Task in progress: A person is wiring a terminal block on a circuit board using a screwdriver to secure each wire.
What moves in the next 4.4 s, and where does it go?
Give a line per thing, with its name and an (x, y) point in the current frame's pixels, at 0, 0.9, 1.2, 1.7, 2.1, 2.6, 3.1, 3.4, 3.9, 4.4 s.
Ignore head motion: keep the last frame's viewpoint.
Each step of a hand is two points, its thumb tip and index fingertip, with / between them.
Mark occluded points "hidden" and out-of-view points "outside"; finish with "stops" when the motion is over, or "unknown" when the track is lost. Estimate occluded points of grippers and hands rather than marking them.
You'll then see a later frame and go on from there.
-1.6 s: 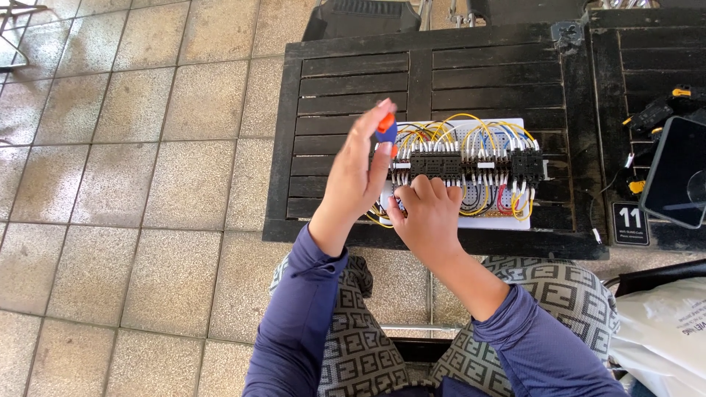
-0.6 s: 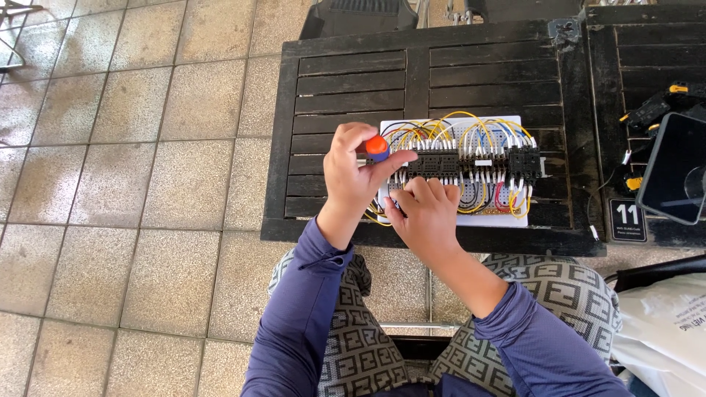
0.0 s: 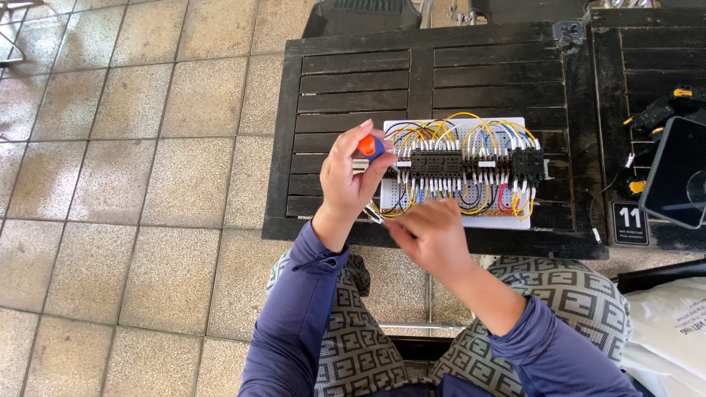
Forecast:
blue and orange screwdriver: (373, 148) (387, 151) (390, 154) (377, 151) (372, 153) (384, 151) (396, 147) (393, 148) (381, 150) (386, 147)
black wire with white ends: hidden hidden hidden hidden hidden hidden hidden (407, 201) (595, 119) (579, 163)
left hand: (392, 155)/(369, 123) (408, 153)/(402, 127) (403, 157)/(404, 127) (388, 155)/(373, 123) (381, 158)/(364, 130) (394, 157)/(382, 123) (410, 148)/(408, 121) (410, 155)/(401, 121) (383, 152)/(380, 125) (390, 153)/(373, 120)
right hand: (389, 222)/(396, 229) (400, 206)/(406, 210) (402, 210)/(404, 215) (407, 225)/(410, 233) (404, 235)/(408, 235) (414, 195)/(408, 196) (409, 199)/(402, 202) (400, 206)/(401, 211) (585, 136)/(583, 124) (571, 164)/(580, 163)

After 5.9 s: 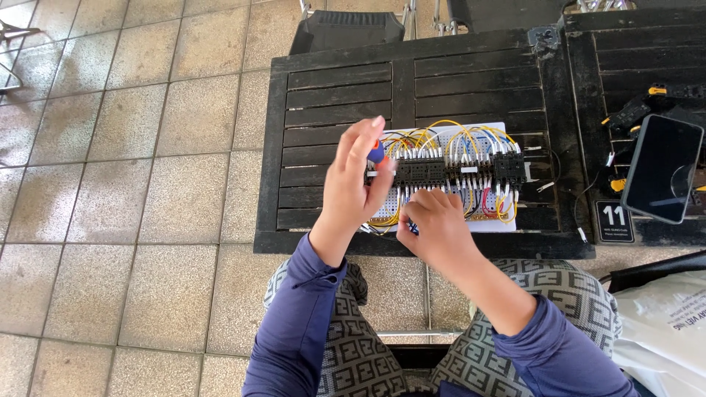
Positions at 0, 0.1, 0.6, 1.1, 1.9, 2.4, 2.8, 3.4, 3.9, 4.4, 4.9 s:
blue and orange screwdriver: (376, 152) (372, 153) (370, 161) (392, 166) (392, 148) (390, 153) (396, 156) (401, 161) (392, 161) (387, 163) (395, 167)
left hand: (389, 159)/(380, 122) (379, 159)/(370, 123) (383, 168)/(361, 137) (399, 175)/(398, 142) (394, 161)/(394, 125) (409, 150)/(390, 110) (414, 151)/(412, 131) (428, 157)/(419, 131) (429, 164)/(406, 131) (414, 157)/(403, 140) (401, 174)/(403, 141)
right hand: (406, 217)/(408, 224) (407, 222)/(412, 229) (402, 214)/(411, 226) (407, 206)/(408, 209) (401, 203)/(408, 210) (411, 202)/(414, 214) (406, 205)/(409, 213) (410, 205)/(413, 216) (407, 205)/(410, 215) (402, 206)/(407, 212) (398, 218)/(404, 225)

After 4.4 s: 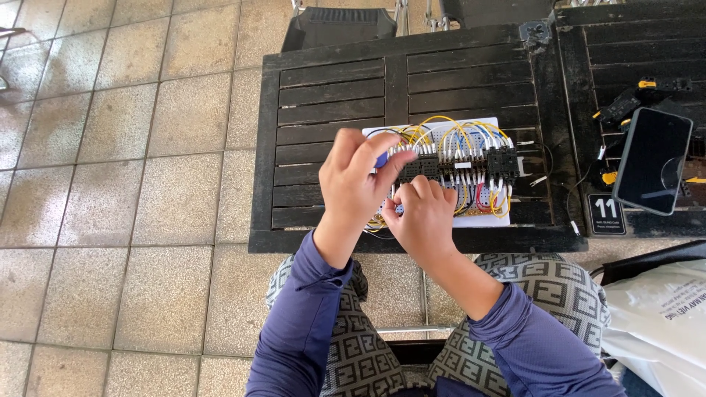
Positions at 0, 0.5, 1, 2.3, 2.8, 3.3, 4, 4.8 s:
blue and orange screwdriver: (382, 159) (390, 163) (369, 165) (381, 164) (384, 163) (379, 158) (391, 171) (372, 168)
yellow wire with white ends: hidden (391, 220) (502, 190) (554, 157) stops
yellow wire with white ends: hidden hidden hidden hidden hidden hidden (383, 227) (581, 180)
left hand: (409, 153)/(398, 135) (396, 170)/(397, 137) (375, 173)/(361, 130) (388, 175)/(377, 136) (387, 173)/(389, 137) (399, 159)/(386, 132) (407, 172)/(403, 144) (380, 167)/(373, 149)
right hand: (397, 203)/(403, 209) (394, 214)/(399, 221) (502, 159)/(514, 157) (403, 206)/(405, 213) (399, 207)/(404, 213) (398, 208)/(404, 214) (397, 208)/(404, 218) (556, 156)/(552, 153)

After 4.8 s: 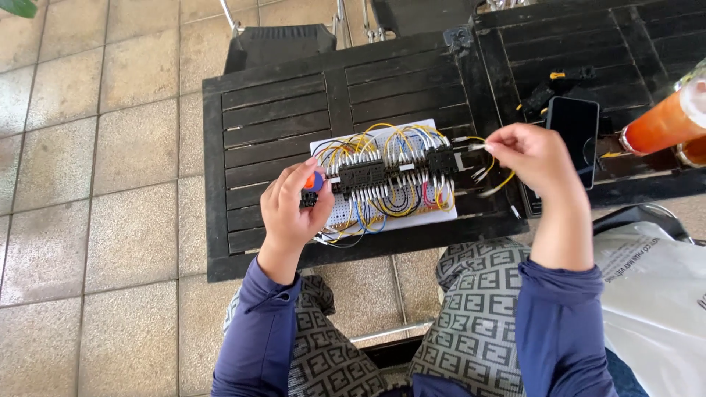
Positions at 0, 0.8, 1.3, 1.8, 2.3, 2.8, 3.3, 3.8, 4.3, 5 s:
blue and orange screwdriver: (316, 182) (317, 185) (318, 178) (335, 174) (323, 164) (336, 167) (337, 164) (345, 170) (336, 172) (317, 171)
yellow wire with white ends: (513, 168) (497, 145) stops
left hand: (325, 179)/(313, 164) (332, 188)/(314, 162) (331, 186)/(312, 154) (345, 183)/(340, 155) (330, 168)/(326, 134) (339, 167)/(349, 140) (342, 166)/(343, 133) (353, 175)/(355, 139) (348, 173)/(343, 138) (329, 175)/(316, 143)
right hand: (489, 148)/(486, 145) (364, 207)/(371, 198) (349, 219)/(361, 220) (358, 214)/(365, 223) (358, 214)/(362, 221) (359, 215)/(364, 221) (358, 217)/(365, 223) (356, 213)/(363, 222) (352, 215)/(355, 221) (362, 266)/(370, 266)

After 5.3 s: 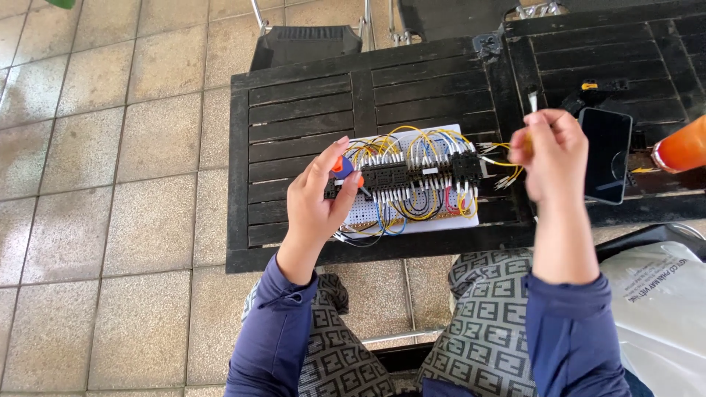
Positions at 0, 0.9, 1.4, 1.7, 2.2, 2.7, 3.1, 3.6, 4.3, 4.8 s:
blue and orange screwdriver: (345, 170) (346, 171) (345, 176) (339, 169) (344, 165) (360, 163) (357, 165) (351, 163) (368, 158) (361, 163)
blue wire with white ends: (385, 226) (385, 226) (377, 217) (372, 212) (374, 212) (377, 222) (374, 234) (402, 242) (377, 243) (377, 243)
left hand: (355, 173)/(343, 144) (354, 178)/(343, 145) (352, 183)/(337, 149) (341, 173)/(320, 137) (348, 172)/(331, 133) (377, 164)/(368, 140) (364, 170)/(356, 137) (367, 172)/(337, 136) (374, 171)/(365, 130) (388, 161)/(365, 139)
right hand: (531, 118)/(529, 119) (506, 133)/(508, 130) (371, 210)/(384, 215) (376, 213)/(387, 220) (378, 219)/(386, 222) (378, 216)/(387, 225) (377, 226)/(387, 229) (398, 248)/(401, 251) (381, 216)/(386, 217) (381, 219)/(386, 222)

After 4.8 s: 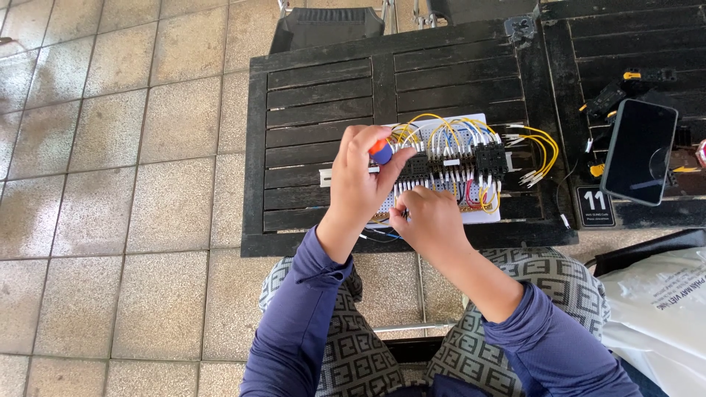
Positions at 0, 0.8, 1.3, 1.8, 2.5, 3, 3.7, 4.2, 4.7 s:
blue and orange screwdriver: (381, 152) (364, 155) (373, 155) (389, 160) (388, 163) (362, 170) (357, 165) (364, 161) (372, 161)
black wire with white ends: (402, 214) (421, 243) (404, 214) (399, 212) (400, 214) (463, 190) (549, 137) (553, 159) (553, 159)
left hand: (409, 151)/(385, 127) (382, 165)/(351, 135) (386, 165)/(365, 134) (394, 168)/(399, 132) (408, 169)/(392, 132) (383, 171)/(351, 144) (375, 168)/(344, 141) (374, 168)/(343, 133) (380, 169)/(360, 140)
right hand: (397, 210)/(403, 214) (421, 246)/(427, 244) (396, 206)/(403, 215) (397, 207)/(406, 208) (394, 212)/(407, 215) (450, 185)/(453, 182) (533, 127)/(539, 122) (398, 211)/(409, 215) (412, 203)/(414, 204)

